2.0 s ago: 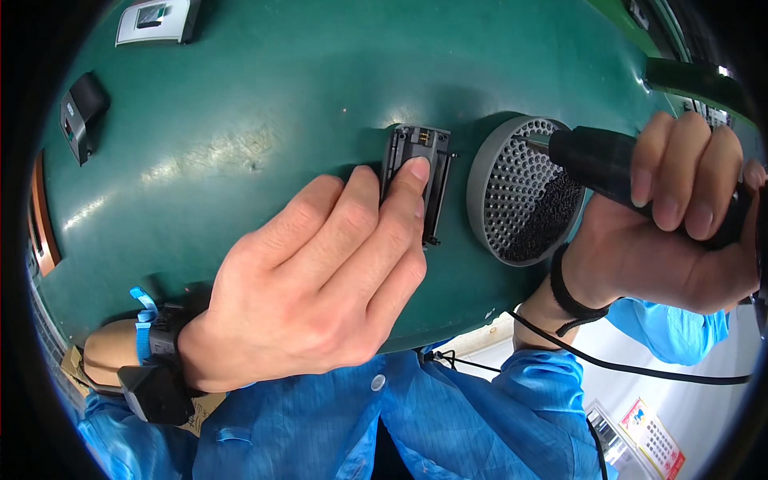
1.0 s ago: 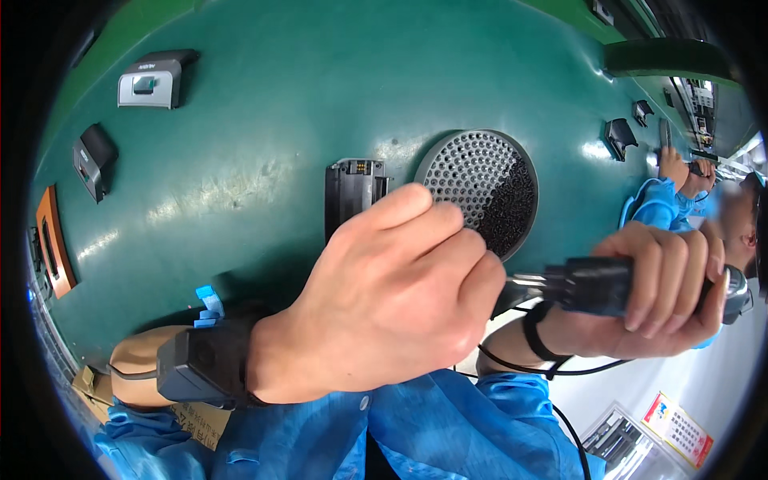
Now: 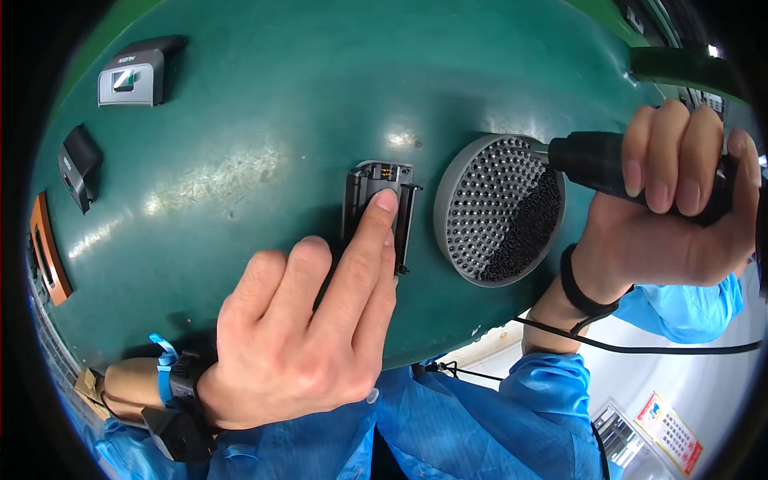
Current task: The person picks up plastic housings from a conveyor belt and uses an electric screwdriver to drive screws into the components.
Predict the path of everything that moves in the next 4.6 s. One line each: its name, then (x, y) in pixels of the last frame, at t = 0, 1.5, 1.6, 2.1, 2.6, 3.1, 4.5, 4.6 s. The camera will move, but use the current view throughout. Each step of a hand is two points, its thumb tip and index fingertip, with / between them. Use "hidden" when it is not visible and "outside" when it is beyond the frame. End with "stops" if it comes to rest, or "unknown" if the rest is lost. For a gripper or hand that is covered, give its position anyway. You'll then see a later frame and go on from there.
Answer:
black corded electric screwdriver: (642, 168) (580, 197) (581, 197) (604, 187) (633, 186) (645, 195) (619, 209) (665, 215)
black and silver plastic housing: (379, 216) (405, 206) (408, 206) (402, 210) (375, 214) (398, 212) (400, 210) (400, 199)
left hand: (359, 275)/(355, 236) (368, 290)/(371, 244) (370, 289)/(373, 243) (368, 281)/(377, 235) (336, 268)/(351, 232) (361, 279)/(375, 236) (363, 271)/(374, 237) (360, 263)/(373, 226)
right hand: (750, 191)/(744, 152) (753, 227)/(706, 240) (750, 229)/(705, 236) (754, 217)/(737, 187) unknown

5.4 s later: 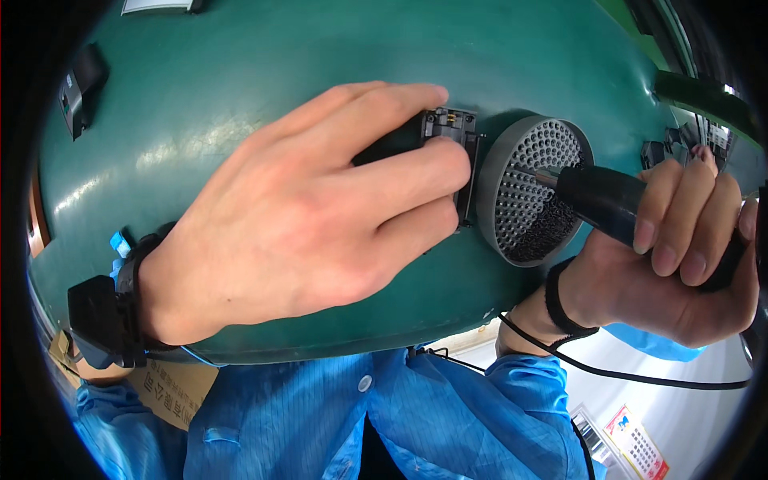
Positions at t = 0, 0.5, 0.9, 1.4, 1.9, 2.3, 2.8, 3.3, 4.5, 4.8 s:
black corded electric screwdriver: (648, 216) (632, 231) (598, 301) (574, 302) (608, 286) (636, 261) (633, 278) (582, 324) (661, 266) (639, 260)
black and silver plastic housing: (446, 162) (449, 183) (457, 166) (444, 173) (442, 163) (453, 209) (449, 195) (451, 175) (445, 187) (444, 187)
left hand: (390, 238)/(428, 183) (397, 250)/(427, 199) (402, 245)/(425, 211) (400, 247)/(402, 226) (400, 260)/(427, 218) (424, 263)/(420, 242) (415, 261)/(421, 234) (395, 241)/(426, 202) (405, 248)/(426, 204) (406, 248)/(422, 205)
right hand: (740, 254)/(734, 222) (729, 275)/(716, 246) (704, 363)/(704, 307) (695, 348)/(676, 323) (730, 320)/(718, 289) (744, 253)/(727, 242) (744, 295)/(732, 275) (690, 410)/(701, 346) (738, 348)/(734, 312) (732, 327)/(727, 283)

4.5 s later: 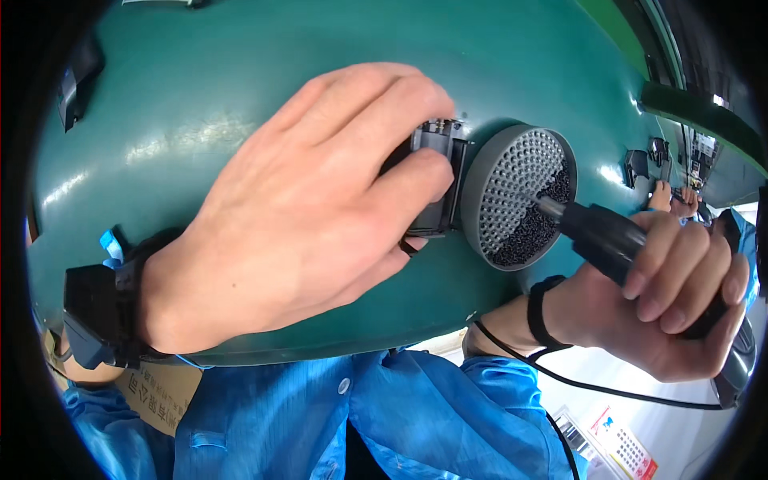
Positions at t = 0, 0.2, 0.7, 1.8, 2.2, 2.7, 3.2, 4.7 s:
black corded electric screwdriver: (648, 266) (626, 260) (622, 255) (592, 289) (552, 327) (708, 329) (704, 288) (687, 277)
black and silver plastic housing: (432, 180) (432, 180) (435, 182) (449, 160) (445, 146) (418, 123) hidden hidden
left hand: (388, 241)/(412, 195) (389, 241)/(408, 195) (394, 243)/(413, 195) (409, 233)/(437, 184) (402, 219)/(427, 174) (406, 214)/(411, 160) unknown
right hand: (728, 346)/(723, 311) (721, 325)/(715, 282) (719, 320)/(710, 281) (708, 356)/(703, 304) (633, 472)/(668, 415) (739, 323)/(727, 313) (731, 268)/(715, 266) (714, 286)/(710, 280)

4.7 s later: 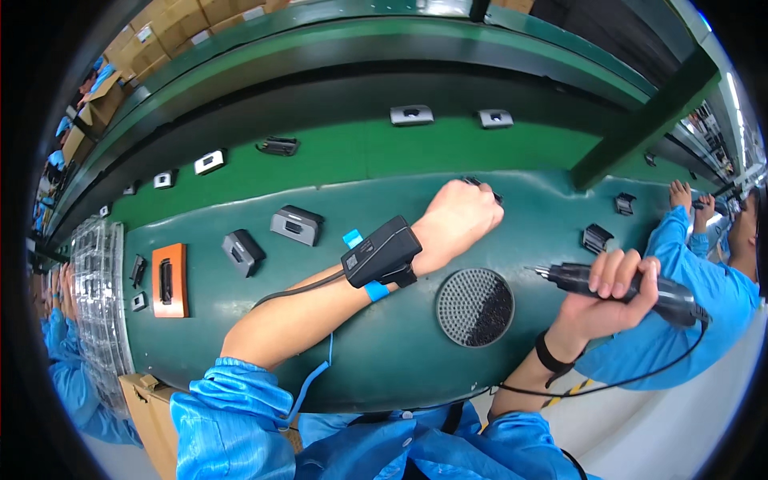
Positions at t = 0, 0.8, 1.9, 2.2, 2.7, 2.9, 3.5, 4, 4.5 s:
black corded electric screwdriver: (618, 286) (624, 281) (519, 265) (524, 260) (479, 281) (474, 277) (474, 279) (457, 283) (457, 284)
black and silver plastic housing: (412, 115) (421, 119) (419, 321) (436, 334) (477, 328) (480, 325) (485, 320) (487, 318) (481, 315)
left hand: (472, 218)/(468, 214) (424, 130)/(422, 115) (391, 332)/(393, 301) (399, 337)/(400, 313) (406, 335)/(406, 324) (407, 338)/(407, 324) stops
right hand: (656, 269)/(644, 270) (641, 257)/(633, 260) (562, 234)/(534, 236) (570, 222)/(546, 233) (526, 255)/(487, 245) (525, 244)/(476, 239) (524, 249)/(472, 241) (495, 264)/(460, 255) (497, 263)/(475, 261)

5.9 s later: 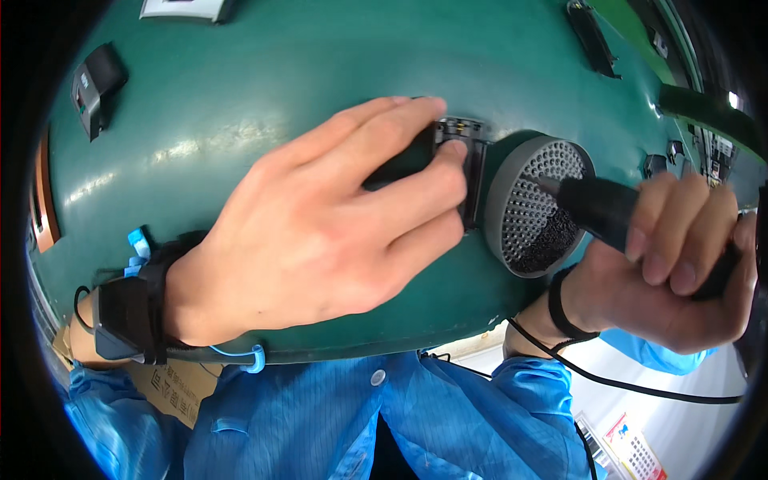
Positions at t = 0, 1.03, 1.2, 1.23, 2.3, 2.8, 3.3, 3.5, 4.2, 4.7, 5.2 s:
black corded electric screwdriver: (648, 226) (604, 301) (606, 305) (606, 306) (588, 313) (665, 307) (635, 293) (633, 291) (644, 217) (621, 212) (608, 216)
black and silver plastic housing: (456, 170) (440, 172) (440, 171) (440, 172) (443, 169) (458, 180) (452, 179) (455, 186) (460, 192) (449, 195) (440, 198)
left hand: (408, 235)/(427, 194) (407, 220)/(409, 211) (404, 223)/(409, 212) (403, 224)/(410, 212) (407, 228)/(413, 213) (394, 230)/(424, 193) (389, 240)/(423, 192) (392, 244)/(425, 200) (411, 242)/(424, 215) (397, 254)/(415, 222) (391, 254)/(409, 224)
right hand: (746, 289)/(730, 263) (703, 391)/(718, 328) (703, 394)/(719, 337) (701, 398)/(718, 344) (690, 410)/(703, 361) (714, 389)/(716, 370) (711, 343)/(709, 312) (711, 348)/(707, 315) (741, 268)/(727, 242) (734, 268)/(718, 234) (735, 282)/(718, 246)

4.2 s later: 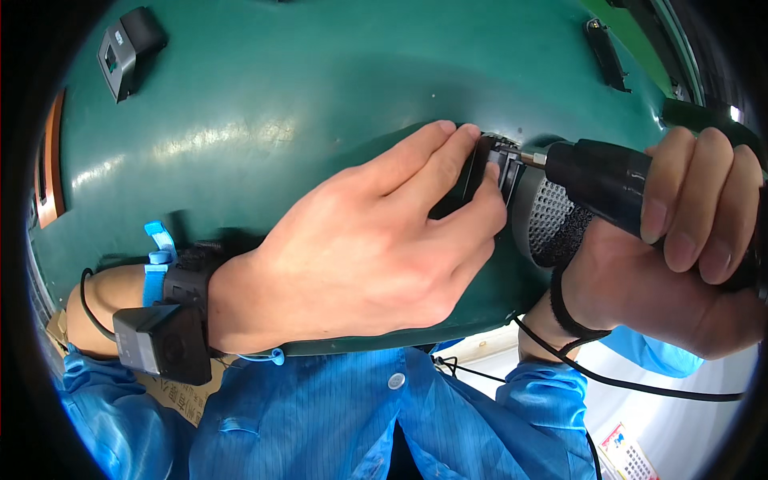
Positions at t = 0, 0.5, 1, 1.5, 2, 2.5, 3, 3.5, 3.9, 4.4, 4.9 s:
black corded electric screwdriver: (654, 198) (635, 192) (626, 195) (686, 273) (679, 290) (676, 287) (684, 279) (639, 204) (608, 196) (680, 241) (653, 223)
black and silver plastic housing: (494, 182) (486, 185) (477, 187) (499, 176) (499, 176) (499, 176) (499, 176) (489, 176) (483, 173) (479, 183) (472, 172)
left hand: (442, 234)/(456, 207) (430, 245)/(448, 214) (423, 246)/(442, 216) (458, 278)/(473, 231) (458, 240)/(484, 215) (457, 234)/(481, 216) (457, 239)/(475, 211) (440, 237)/(437, 214) (426, 245)/(431, 227) (424, 233)/(441, 199) (412, 232)/(448, 185)

